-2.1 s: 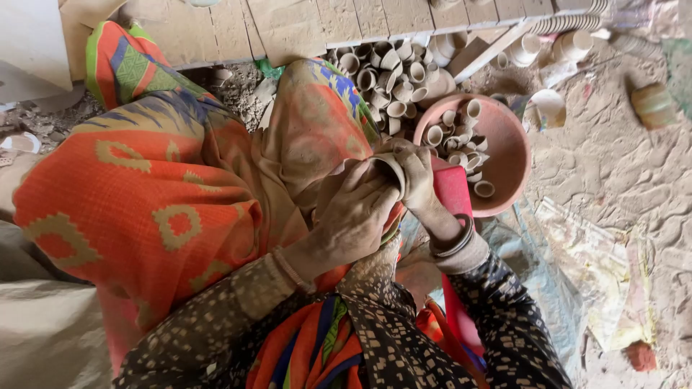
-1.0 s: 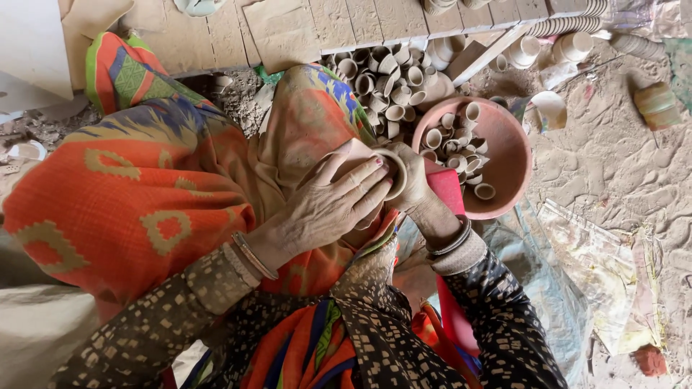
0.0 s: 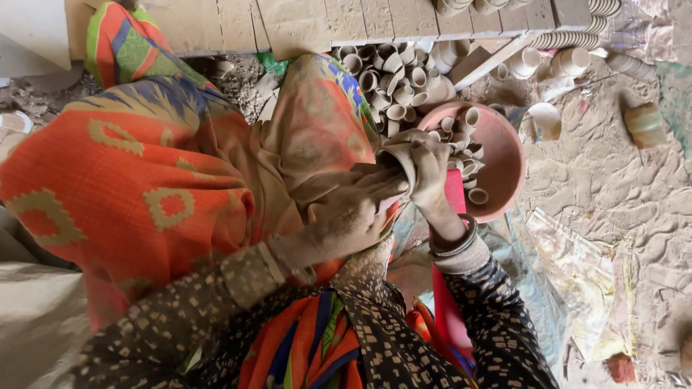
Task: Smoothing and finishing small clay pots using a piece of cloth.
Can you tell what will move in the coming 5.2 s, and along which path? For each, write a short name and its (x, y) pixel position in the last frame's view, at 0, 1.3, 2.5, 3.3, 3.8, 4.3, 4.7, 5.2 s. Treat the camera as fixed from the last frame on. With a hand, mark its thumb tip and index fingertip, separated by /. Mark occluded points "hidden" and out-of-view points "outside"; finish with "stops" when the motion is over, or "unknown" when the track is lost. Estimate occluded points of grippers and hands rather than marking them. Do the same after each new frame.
small ribbed clay pot: (397, 170) (381, 184) (415, 164) (406, 180) (387, 178) (372, 188) (384, 194) (375, 203)
pink smoothing cloth: (362, 186) (345, 175) (335, 180) (373, 173) (361, 168) (353, 171) (360, 180) (355, 193)
left hand: (391, 197)/(403, 178) (373, 209)/(387, 193) (340, 188)/(371, 166) (398, 212)/(413, 192) (381, 208)/(407, 189) (377, 214)/(399, 188) (377, 224)/(405, 206) (370, 234)/(401, 216)
right hand: (394, 157)/(392, 142) (375, 177)/(374, 158) (446, 136)/(395, 143) (394, 175)/(394, 156) (382, 175)/(385, 154) (382, 173)/(378, 156) (376, 192)/(370, 180) (375, 185)/(367, 185)

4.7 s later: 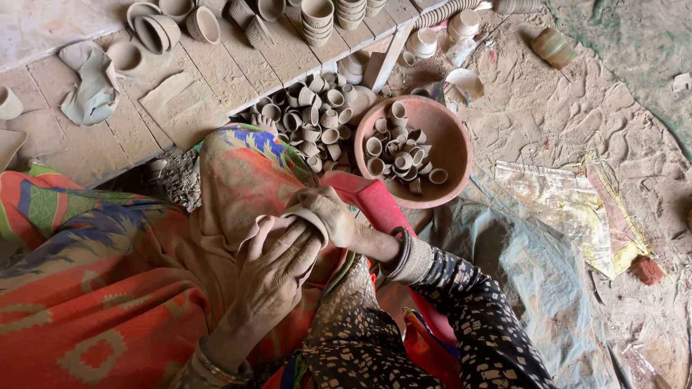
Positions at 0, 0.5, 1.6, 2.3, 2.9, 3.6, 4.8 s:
small ribbed clay pot: (308, 225) (308, 235) (310, 237) (310, 233) (301, 250) (303, 239) (301, 225)
pink smoothing cloth: (268, 230) (271, 243) (271, 241) (269, 242) (266, 260) (258, 249) (287, 259)
left hand: (308, 259)/(319, 233) (305, 271)/(322, 242) (309, 268)/(326, 240) (313, 265)/(324, 238) (307, 280)/(314, 249) (302, 263)/(308, 240) (301, 259)/(309, 241)
right hand: (299, 226)/(290, 219) (299, 219)/(294, 222) (300, 230)/(288, 217) (307, 206)/(289, 219) (290, 234)/(286, 235) (296, 232)/(293, 223) (300, 205)/(289, 216)

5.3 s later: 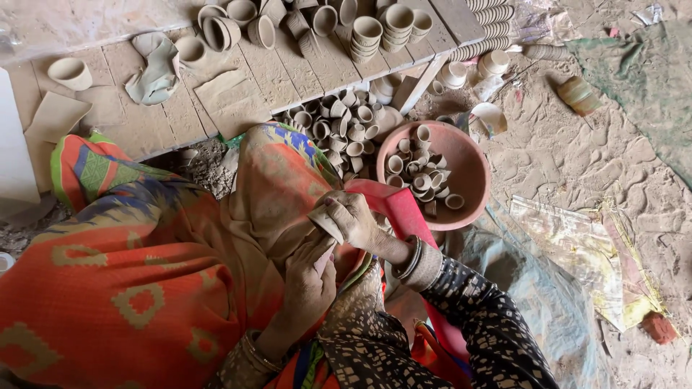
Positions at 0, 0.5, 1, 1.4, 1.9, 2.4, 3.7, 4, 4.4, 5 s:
right hand: (328, 210)/(319, 209) (319, 231)/(312, 213) (315, 227)/(312, 214) (316, 222)/(319, 210) (316, 226)/(316, 213) (322, 212)/(318, 214) (316, 226)/(318, 215) (318, 223)/(319, 213) (319, 215)/(317, 215) (318, 214)/(314, 214)

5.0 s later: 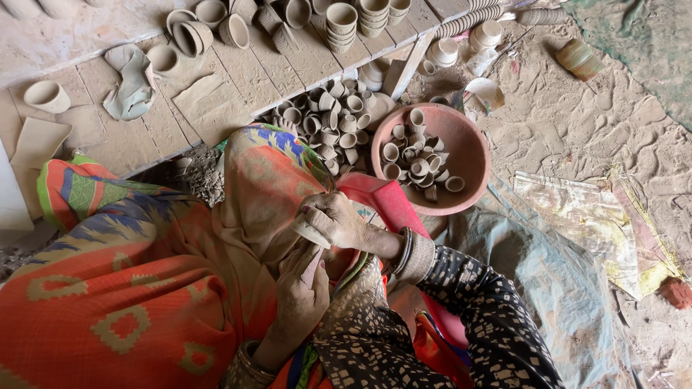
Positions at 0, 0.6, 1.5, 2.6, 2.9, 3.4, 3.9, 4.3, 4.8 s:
small ribbed clay pot: (314, 230) (313, 230) (313, 230) (313, 229) (313, 230) (313, 216) (313, 205) (317, 213) (314, 205)
pink smoothing cloth: (309, 265) (309, 265) (309, 264) (310, 263) (310, 264) (297, 239) (306, 238) (288, 223) (302, 227)
left hand: (322, 264)/(320, 239) (322, 264)/(320, 238) (322, 263)/(321, 238) (323, 262)/(321, 237) (323, 263)/(320, 237) (321, 248)/(329, 241) (320, 235)/(322, 215) (324, 234)/(325, 217) (320, 228)/(323, 207)
right hand: (309, 215)/(306, 215) (308, 217)/(307, 216) (308, 214)/(306, 216) (308, 213)/(307, 215) (309, 215)/(307, 216) (311, 204)/(304, 200) (315, 194)/(299, 196) (321, 187)/(313, 203) (316, 182)/(308, 202)

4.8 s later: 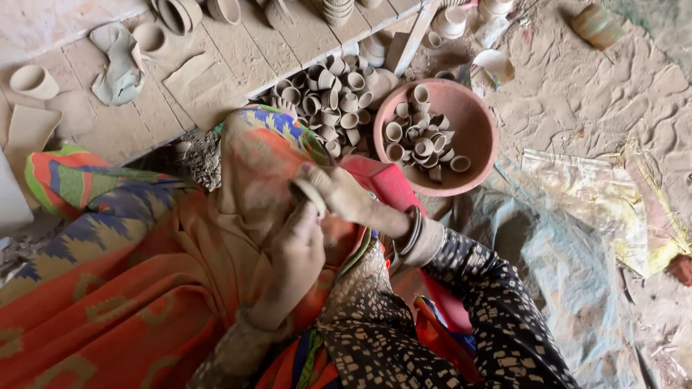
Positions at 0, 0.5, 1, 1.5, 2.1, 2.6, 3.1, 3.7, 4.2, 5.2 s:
small ribbed clay pot: (310, 194) (314, 204) (351, 164) (322, 169) (289, 187) (336, 179) (337, 179) (338, 177) (327, 194) (327, 188)
pink smoothing cloth: (296, 219) (271, 201) (237, 205) (243, 209) (288, 211) (235, 208) (293, 206) (295, 186) (298, 204) (295, 201)
left hand: (315, 220)/(317, 198) (314, 227)/(314, 205) (248, 217)/(250, 188) (253, 216)/(249, 186) (263, 193)/(284, 164) (207, 215)/(218, 177) (334, 224)/(324, 199) (336, 211)/(335, 184) (328, 221)/(334, 193) (326, 218)/(331, 197)
right hand: (311, 172)/(304, 192) (312, 174)/(305, 186) (364, 133)/(335, 147) (336, 144)/(313, 151) (307, 196)/(295, 185) (338, 155)/(315, 166) (344, 149)/(314, 165) (342, 155)/(321, 163) (321, 192)/(312, 176) (324, 184)/(316, 171)

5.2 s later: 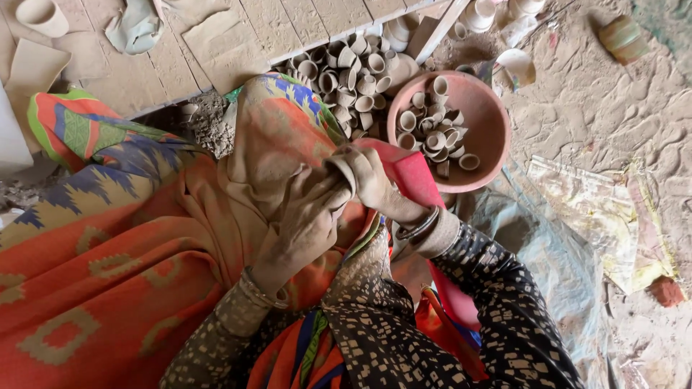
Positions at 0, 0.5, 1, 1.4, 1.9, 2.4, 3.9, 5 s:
small ribbed clay pot: (343, 175) (338, 187) (337, 186) (338, 185) (339, 183) (335, 185) (356, 125) (317, 174)
pink smoothing cloth: (311, 184) (306, 186) (305, 197) (317, 211) (312, 200) (297, 186) (273, 191) (264, 205)
left hand: (341, 205)/(350, 184) (339, 215)/(346, 192) (340, 214)/(345, 189) (337, 214)/(344, 202) (339, 212)/(346, 189) (335, 214)/(343, 191) (274, 199)/(282, 181) (252, 191)/(261, 193)
right hand: (341, 170)/(333, 156) (341, 172)/(335, 165) (338, 176)/(331, 168) (337, 174)/(332, 168) (340, 172)/(333, 164) (340, 179)/(332, 167) (385, 115)/(350, 117) (342, 175)/(329, 173)

